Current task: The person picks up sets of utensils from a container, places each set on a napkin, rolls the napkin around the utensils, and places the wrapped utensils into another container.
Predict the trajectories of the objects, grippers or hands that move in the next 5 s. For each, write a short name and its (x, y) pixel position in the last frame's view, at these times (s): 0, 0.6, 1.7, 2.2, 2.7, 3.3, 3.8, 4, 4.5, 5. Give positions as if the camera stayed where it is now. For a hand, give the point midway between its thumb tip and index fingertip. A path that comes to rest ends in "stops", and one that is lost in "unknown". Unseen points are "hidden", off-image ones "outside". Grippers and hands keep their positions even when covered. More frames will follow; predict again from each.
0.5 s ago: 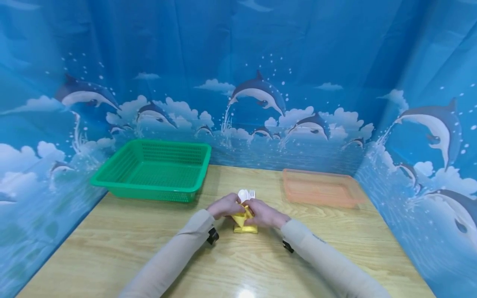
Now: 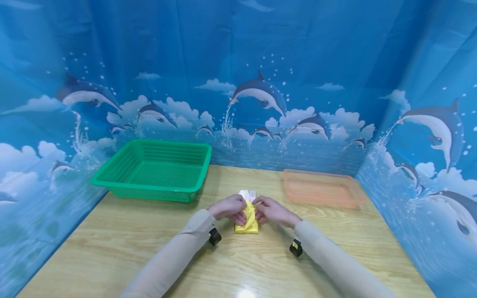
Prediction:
white utensils wrapped in a yellow napkin: (247, 214) (248, 213) (249, 211) (247, 202) (246, 190) (244, 188) (243, 192) stops
left hand: (245, 208) (244, 209) (248, 217) (249, 209) (250, 196) (248, 195) (249, 197) (249, 198) stops
right hand: (252, 210) (254, 226) (256, 226) (254, 220) (253, 208) (252, 209) (253, 208) (251, 210) stops

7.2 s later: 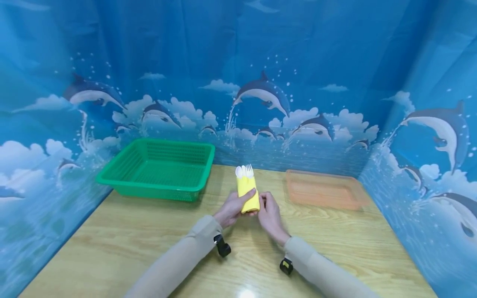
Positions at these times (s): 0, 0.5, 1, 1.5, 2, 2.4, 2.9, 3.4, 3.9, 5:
right hand: (257, 198) (258, 196) (254, 199) (249, 209) (253, 203) (258, 181) (259, 179) (262, 179) (260, 186) (259, 193)

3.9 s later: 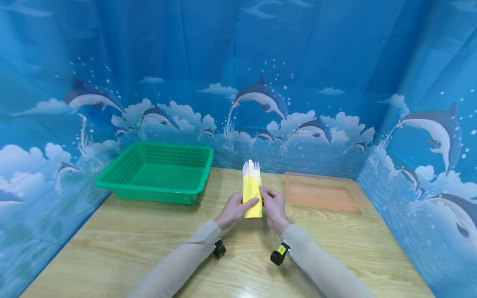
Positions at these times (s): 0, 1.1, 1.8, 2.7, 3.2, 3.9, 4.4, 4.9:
white utensils wrapped in a yellow napkin: (252, 190) (249, 187) (247, 186) (248, 187) (251, 188) (255, 189) (249, 186) (234, 176)
left hand: (258, 199) (255, 197) (253, 195) (253, 195) (253, 194) (257, 200) (250, 198) (236, 186)
right hand: (259, 188) (258, 195) (256, 202) (255, 205) (253, 204) (256, 205) (254, 202) (257, 198)

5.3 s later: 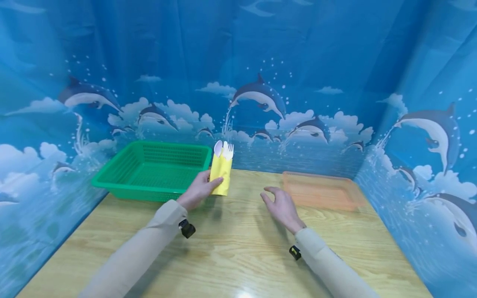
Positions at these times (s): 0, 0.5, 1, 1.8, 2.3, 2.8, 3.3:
white utensils wrapped in a yellow napkin: (221, 170) (201, 159) (192, 163) (193, 174) (193, 176) (192, 178) (191, 180)
left hand: (222, 177) (201, 167) (189, 172) (185, 181) unknown

